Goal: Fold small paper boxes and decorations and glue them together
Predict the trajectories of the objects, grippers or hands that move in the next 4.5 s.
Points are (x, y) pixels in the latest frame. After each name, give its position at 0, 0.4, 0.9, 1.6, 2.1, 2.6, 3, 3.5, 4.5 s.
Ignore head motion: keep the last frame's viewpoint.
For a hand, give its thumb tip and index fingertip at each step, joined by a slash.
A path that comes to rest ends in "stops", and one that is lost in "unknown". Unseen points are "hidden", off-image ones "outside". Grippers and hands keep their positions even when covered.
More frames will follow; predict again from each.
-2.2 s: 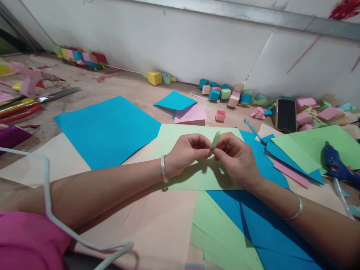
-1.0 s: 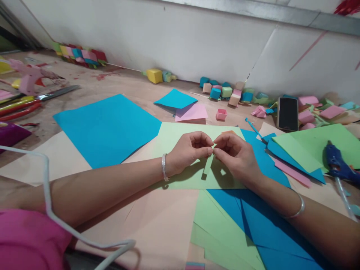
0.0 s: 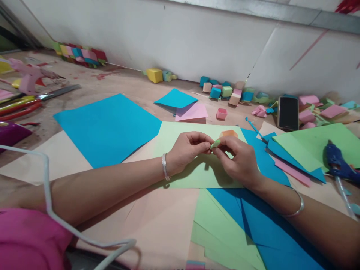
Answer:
green folded paper strip: (215, 145) (215, 141) (213, 141) (214, 151) (208, 150) (209, 153) (211, 154) (215, 148) (214, 141)
left hand: (216, 146)/(215, 145) (218, 150)/(216, 144) (217, 151)/(212, 145) (212, 151)/(215, 150) (217, 155)/(213, 150) (212, 151)/(214, 150) (213, 150)/(215, 147) (219, 151)/(213, 146) (214, 137)/(212, 135)
right hand: (216, 149)/(214, 151) (214, 148)/(218, 146) (214, 149)/(217, 147) (218, 150)/(214, 150) (214, 149)/(214, 152) (213, 147)/(214, 151) (214, 149)/(214, 147) (214, 150)/(216, 144) (216, 150)/(209, 138)

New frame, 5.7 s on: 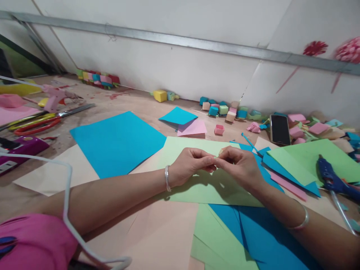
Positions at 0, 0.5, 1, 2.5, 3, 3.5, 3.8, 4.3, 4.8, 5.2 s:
green folded paper strip: (217, 161) (215, 158) (215, 158) (209, 156) (213, 162) (208, 165) (212, 167) (211, 163) (205, 147) (205, 147)
left hand: (219, 159)/(218, 162) (217, 156)/(216, 160) (218, 162)/(218, 158) (214, 156)/(212, 152) (221, 171)/(217, 159) (217, 153)/(208, 167) (219, 155)/(209, 171) (209, 146)/(210, 164) (192, 133)/(193, 144) (191, 133)/(190, 140)
right hand: (214, 160)/(219, 166) (218, 158)/(218, 163) (220, 158)/(221, 163) (215, 161)/(213, 159) (213, 169)/(224, 178) (216, 163)/(229, 171) (215, 167)/(232, 179) (215, 163)/(218, 171) (226, 150)/(225, 153) (207, 150)/(203, 151)

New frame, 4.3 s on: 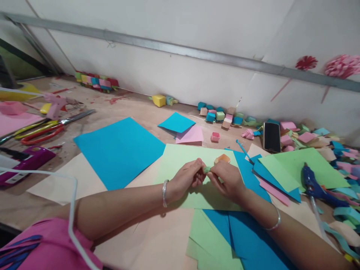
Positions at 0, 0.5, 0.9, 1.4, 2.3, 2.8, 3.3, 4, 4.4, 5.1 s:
green folded paper strip: (206, 170) (206, 155) stops
small blue paper rectangle: (274, 179) (274, 179) (274, 179) (274, 179) (274, 176) (288, 158) (301, 165) (223, 197) (213, 187) (212, 190)
left hand: (204, 159)/(205, 174) (189, 146)/(190, 155) (189, 144)/(188, 151) (192, 148)/(191, 150) (198, 152)/(195, 149) (200, 153)/(196, 150) (200, 153)/(196, 149) (218, 178)/(213, 179) (209, 174)/(205, 164) (206, 171)/(208, 162)
right hand: (210, 174)/(212, 181) (220, 162)/(219, 165) (204, 159)/(200, 159) (250, 132)/(242, 127) (291, 194)/(286, 192) (298, 168)/(302, 176) (309, 171)/(311, 182) (275, 199)/(271, 202) (290, 186)/(289, 186) (327, 236)/(314, 221)

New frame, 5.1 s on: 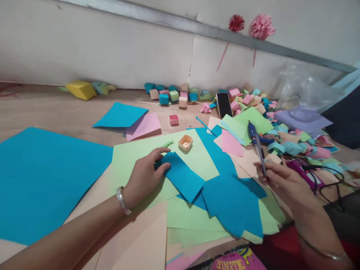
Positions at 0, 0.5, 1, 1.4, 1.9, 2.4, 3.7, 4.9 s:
small blue paper rectangle: (181, 176) (179, 167) (179, 167) (178, 168) (178, 166) (178, 165) (173, 174) (171, 168)
slim silver craft knife: (260, 152) (223, 173) (225, 173) (224, 176) (229, 177) (228, 172) (220, 182) (209, 173)
left hand: (169, 162)/(170, 151) (166, 158)/(165, 145) (166, 157)/(164, 145) (166, 157)/(164, 144) (166, 157)/(163, 144) (167, 157)/(164, 145) (188, 195)/(191, 176) (186, 185)/(187, 173)
right hand: (265, 171)/(257, 164) (243, 177)/(235, 176) (248, 179)/(240, 177) (246, 179)/(237, 178) (255, 179)/(243, 177) (257, 177)/(245, 174) (245, 180)/(235, 180) (227, 171)/(217, 169)

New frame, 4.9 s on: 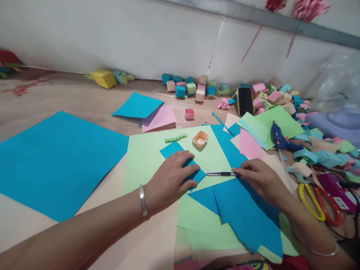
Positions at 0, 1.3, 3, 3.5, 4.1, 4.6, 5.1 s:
small blue paper rectangle: (183, 164) (183, 165) (186, 168) (191, 167) (212, 162) (197, 154) (204, 173)
slim silver craft knife: (223, 174) (221, 180) (259, 149) (256, 143) stops
left hand: (198, 183)/(201, 171) (197, 178)/(201, 171) (203, 201)/(202, 172) (202, 191)/(198, 186) (185, 163)/(184, 166) (176, 148)/(175, 153) (187, 166)/(189, 161)
right hand: (244, 175)/(233, 171) (242, 179)/(229, 178) (262, 161)/(261, 154) (233, 188)/(221, 169) (235, 150)/(225, 140) (218, 159)/(211, 143) (212, 164)/(213, 167)

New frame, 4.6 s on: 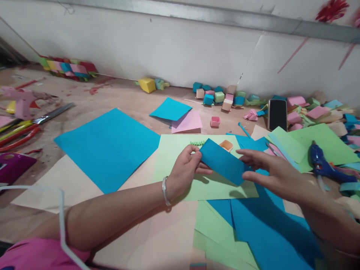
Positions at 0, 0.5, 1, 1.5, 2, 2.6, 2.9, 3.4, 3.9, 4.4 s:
small blue paper rectangle: (222, 161) (226, 181) (220, 177) (220, 180) (220, 183) (225, 179) (226, 171) (231, 164) (226, 171) (225, 177)
left hand: (204, 151)/(201, 156) (210, 171)/(212, 166) (203, 171)/(205, 174) (202, 176)/(201, 179) (201, 177)/(198, 181) (205, 172)/(208, 171) (212, 167)/(211, 163) (216, 164)/(206, 169) (211, 166)/(206, 165) (208, 170)/(205, 169)
right hand: (244, 170)/(237, 152) (235, 174)/(235, 177) (237, 171)/(236, 178) (245, 183)/(240, 187) (240, 190)/(240, 195) (257, 177)/(247, 170) (252, 181)/(250, 175) (254, 169)/(255, 179) (249, 175)/(260, 186) (247, 178)/(246, 178)

